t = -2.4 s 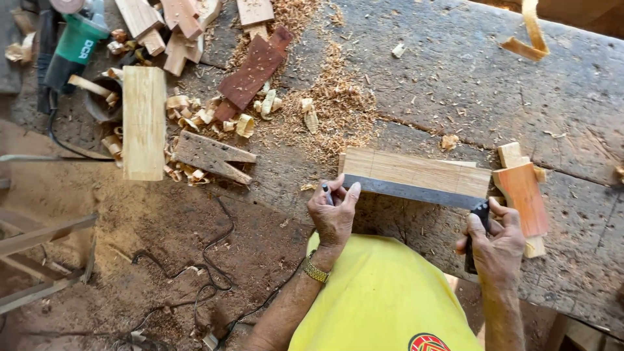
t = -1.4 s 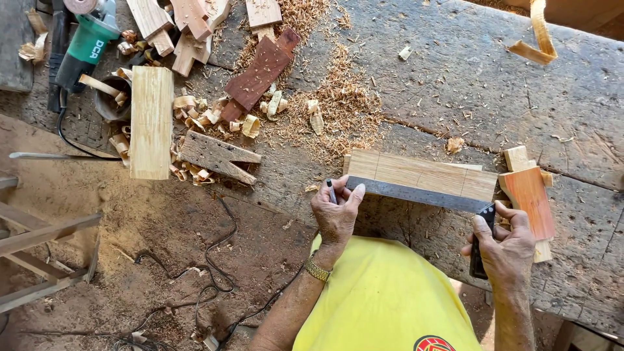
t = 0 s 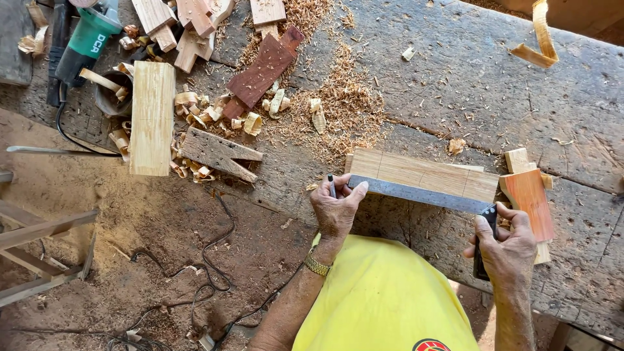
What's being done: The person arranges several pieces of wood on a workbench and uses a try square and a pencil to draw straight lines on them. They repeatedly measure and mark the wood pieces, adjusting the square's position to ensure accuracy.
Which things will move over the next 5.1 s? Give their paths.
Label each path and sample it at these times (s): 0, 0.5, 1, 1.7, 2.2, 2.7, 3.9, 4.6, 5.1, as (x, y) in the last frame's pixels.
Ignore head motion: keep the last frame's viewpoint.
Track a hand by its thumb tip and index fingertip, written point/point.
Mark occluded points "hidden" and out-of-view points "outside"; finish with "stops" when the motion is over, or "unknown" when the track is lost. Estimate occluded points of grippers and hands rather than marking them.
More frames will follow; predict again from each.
try square with black handle: (432, 198) (433, 198) (432, 198) (427, 197) (579, 211) (480, 207) (405, 154) stops
pale marking pen: (331, 187) (332, 187) (332, 187) (328, 185) (408, 218) (528, 267) (550, 275) (497, 212) (496, 216)
left hand: (364, 186)/(353, 180) (364, 186)/(353, 181) (364, 187)/(354, 181) (363, 185)/(348, 175) (375, 186)/(384, 175) (515, 280)/(535, 256) (416, 162)/(420, 149) stops
right hand: (478, 223)/(497, 206) (478, 222)/(497, 206) (478, 223)/(497, 206) (474, 220)/(491, 206) (602, 271)/outside (529, 272)/(508, 288) (582, 266)/(523, 258) (494, 195)/(496, 193) (493, 199)/(492, 199)

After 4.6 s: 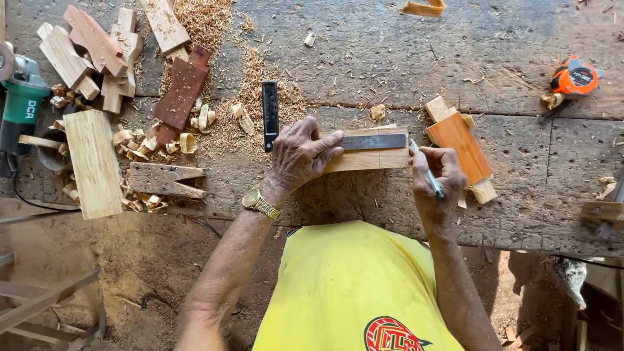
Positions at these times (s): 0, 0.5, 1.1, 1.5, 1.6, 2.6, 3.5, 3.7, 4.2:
try square with black handle: (330, 143) (330, 144) (331, 143) (332, 138) (371, 105) (399, 117) (395, 120) stops
pale marking pen: (427, 169) (429, 173) (431, 170) (484, 211) (474, 206) (417, 179) (458, 189) (437, 160) (426, 159)
left hand: (338, 146)/(341, 135) (338, 147)/(342, 135) (338, 148)/(343, 134) (341, 137)/(338, 120) (367, 127)/(362, 126) (373, 184)/(406, 143) (372, 185)/(399, 149) stops
right hand: (419, 153)/(421, 151) (420, 157)/(420, 157) (421, 154)/(420, 155) (460, 173)/(452, 171) (395, 202)/(392, 188) (399, 162)/(402, 170) (492, 177)/(452, 162) (443, 152)/(431, 138) (429, 150)/(417, 137)

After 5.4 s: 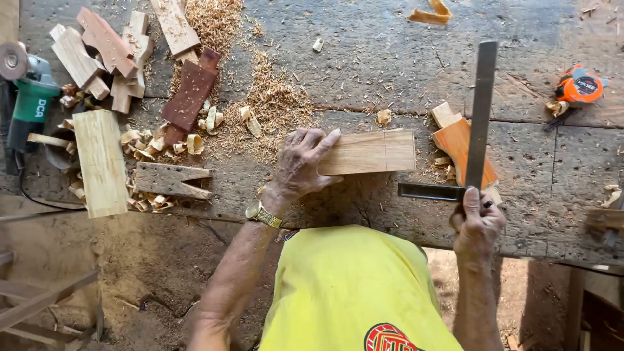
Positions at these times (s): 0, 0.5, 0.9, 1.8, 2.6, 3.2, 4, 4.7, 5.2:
try square with black handle: (479, 135) (469, 131) (462, 147) (438, 132) (426, 133) (425, 132) (418, 131) stops
tan wood block with pencil lines: (351, 154) (338, 156) (271, 140) (234, 153) (228, 154) stops
left hand: (340, 178)/(341, 131) (323, 184)/(322, 140) (277, 166)/(263, 129) (242, 168)/(230, 155) (239, 170)/(227, 156) stops
right hand: (476, 191)/(464, 199) (474, 192)/(464, 203) (469, 198)/(475, 212) (449, 173)/(443, 173) (430, 173)/(430, 176) (429, 173)/(430, 177) stops

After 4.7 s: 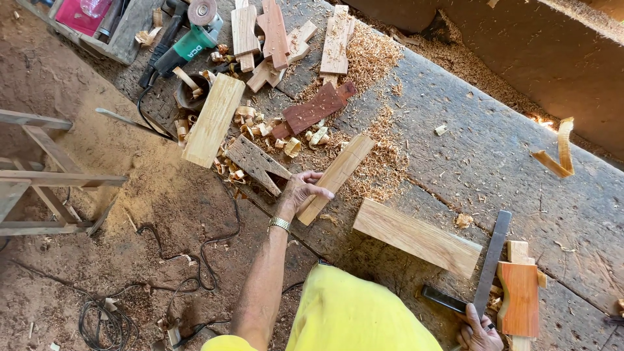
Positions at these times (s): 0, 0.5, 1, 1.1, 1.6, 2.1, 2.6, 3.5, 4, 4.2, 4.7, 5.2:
try square with black handle: (489, 269) (489, 270) (489, 270) (489, 270) (488, 269) (492, 269) (489, 271) (511, 271) (453, 220) (457, 222) (493, 246) (551, 285)
tan wood block with pencil lines: (334, 179) (335, 179) (334, 178) (334, 179) (335, 177) (340, 176) (337, 176) (351, 179) stops
left hand: (329, 196)/(324, 177) (328, 196)/(325, 176) (328, 196)/(324, 177) (328, 196)/(324, 176) (327, 195)/(325, 175) (334, 192)/(327, 172) (333, 198)/(320, 170) (439, 272)/(455, 227) (410, 264)/(456, 246) (410, 264)/(457, 249) (426, 232)/(426, 183) (438, 268)/(474, 232)
right hand: (474, 307)/(472, 317) (473, 307)/(472, 318) (474, 306)/(471, 315) (474, 307)/(471, 315) (474, 306)/(471, 314) (478, 305)/(484, 319) (471, 312)/(472, 315) (490, 322)/(494, 322) (438, 263)/(434, 265) (434, 264)/(431, 264) (471, 296)/(469, 302) (511, 335)/(505, 344)

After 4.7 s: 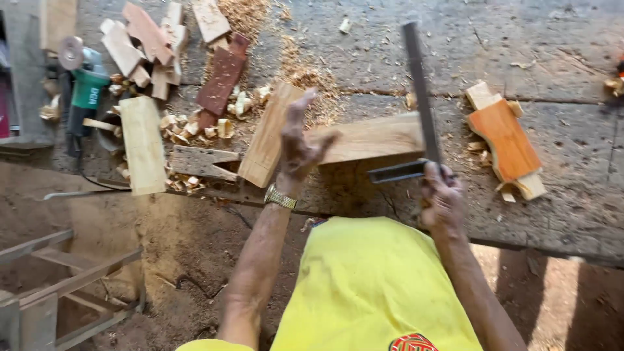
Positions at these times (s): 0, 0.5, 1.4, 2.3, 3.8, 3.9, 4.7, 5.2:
try square with black handle: (424, 105) (490, 104) (406, 111) (384, 106) (379, 107) stops
pale marking pen: hidden hidden hidden (392, 187) hidden (441, 190) (406, 143) (420, 193)
left hand: (345, 133)/(317, 89) (399, 157)/(404, 104) (334, 154)/(344, 176) (367, 167)/(391, 131) (364, 167)/(387, 139) (362, 170)/(384, 141) stops
right hand: (432, 163)/(433, 169) (481, 173)/(481, 184) (423, 170)/(425, 174) (387, 155)/(386, 160) (416, 168)/(415, 169) (491, 171)/(450, 179) (401, 131)/(395, 126) (404, 184)/(399, 190)

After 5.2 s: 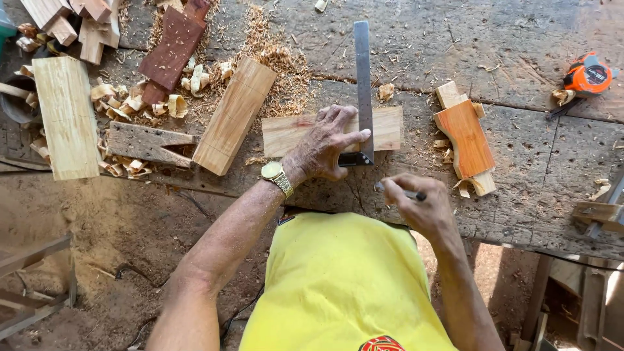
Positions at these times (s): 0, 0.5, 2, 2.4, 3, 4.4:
try square with black handle: (365, 101) (356, 139) (301, 119) (296, 116) (294, 118) (304, 116)
pale marking pen: (405, 193) hidden (300, 191) (301, 192) (314, 205) (266, 171)
left hand: (340, 166)/(365, 134) (334, 183)/(330, 179) (312, 175)/(316, 174) (310, 171)/(315, 173) (309, 171)/(313, 173) (262, 148)/(278, 149)
right hand: (389, 184)/(383, 189) (334, 202)/(335, 181) (334, 177)/(335, 165) (332, 176)/(330, 162) (330, 177)/(305, 149) (348, 178)/(315, 161)

